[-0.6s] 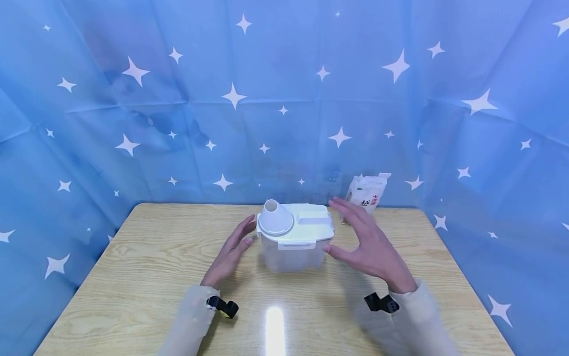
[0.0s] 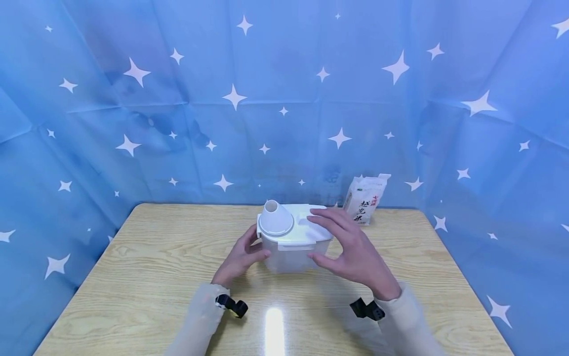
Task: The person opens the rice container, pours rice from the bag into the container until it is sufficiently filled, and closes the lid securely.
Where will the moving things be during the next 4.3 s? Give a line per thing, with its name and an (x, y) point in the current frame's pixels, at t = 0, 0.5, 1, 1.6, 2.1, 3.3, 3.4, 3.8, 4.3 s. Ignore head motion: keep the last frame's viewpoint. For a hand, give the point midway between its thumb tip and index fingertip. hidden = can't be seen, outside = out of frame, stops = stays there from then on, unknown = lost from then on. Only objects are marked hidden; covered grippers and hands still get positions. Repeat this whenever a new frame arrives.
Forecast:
right hand: (316, 238) (304, 242) (300, 245) (299, 246) (301, 245) (301, 240) (301, 240) (301, 241) (302, 246)

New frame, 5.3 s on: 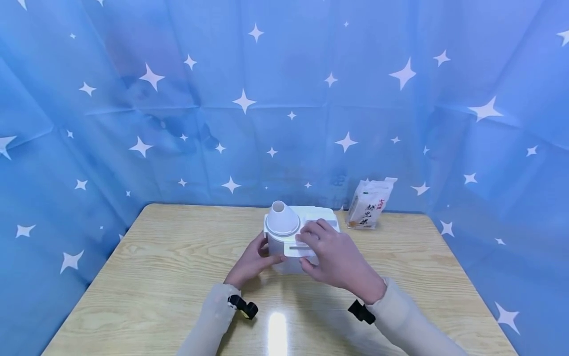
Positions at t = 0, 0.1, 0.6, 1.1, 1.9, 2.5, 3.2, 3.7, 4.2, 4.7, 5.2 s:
right hand: (307, 251) (306, 251) (322, 230) (329, 222) (329, 228) (327, 234) stops

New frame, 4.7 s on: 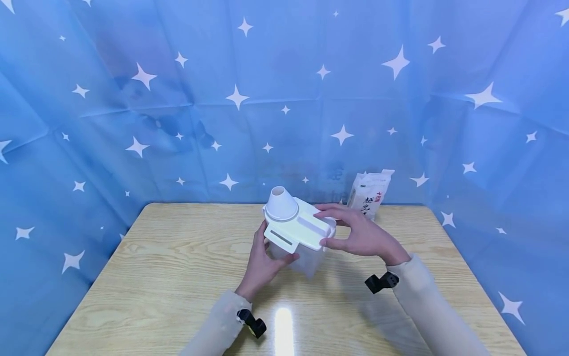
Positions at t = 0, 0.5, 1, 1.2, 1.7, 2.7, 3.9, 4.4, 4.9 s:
right hand: (324, 230) (320, 233) (315, 237) (312, 238) (307, 239) (302, 245) (309, 252) stops

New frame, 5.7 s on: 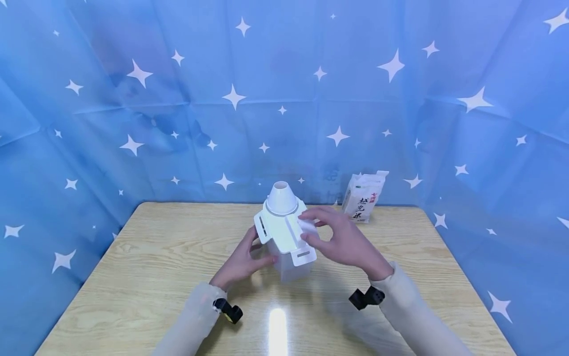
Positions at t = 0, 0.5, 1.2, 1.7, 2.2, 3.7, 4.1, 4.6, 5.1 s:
left hand: (279, 239) (285, 248) (288, 248) (286, 248) (281, 247) (294, 253) (294, 253) (289, 254) (284, 250)
right hand: (308, 228) (309, 207) (307, 210) (311, 213) (311, 216) (313, 203) (313, 204) (318, 208) (319, 214)

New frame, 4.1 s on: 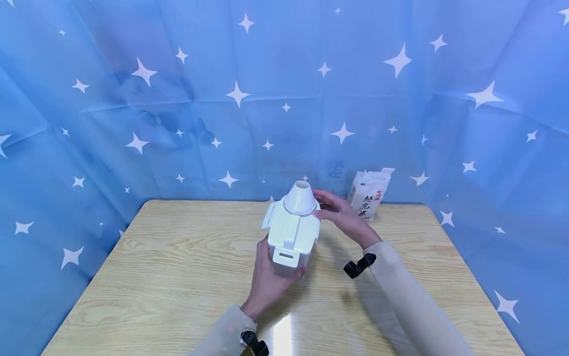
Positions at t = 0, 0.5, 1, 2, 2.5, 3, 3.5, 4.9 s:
left hand: (298, 251) (293, 252) (288, 248) (285, 250) (288, 251) (283, 246) stops
right hand: (318, 201) (322, 205) (324, 212) (324, 204) (323, 208) (324, 211) (327, 214) (327, 217)

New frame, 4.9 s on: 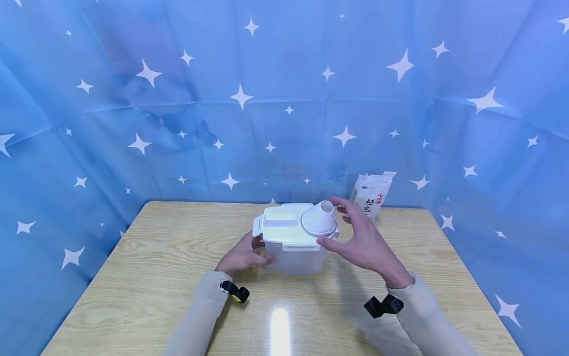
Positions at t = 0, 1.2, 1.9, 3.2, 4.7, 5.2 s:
right hand: (330, 219) (299, 246) (299, 244) (297, 240) (298, 245) (297, 247)

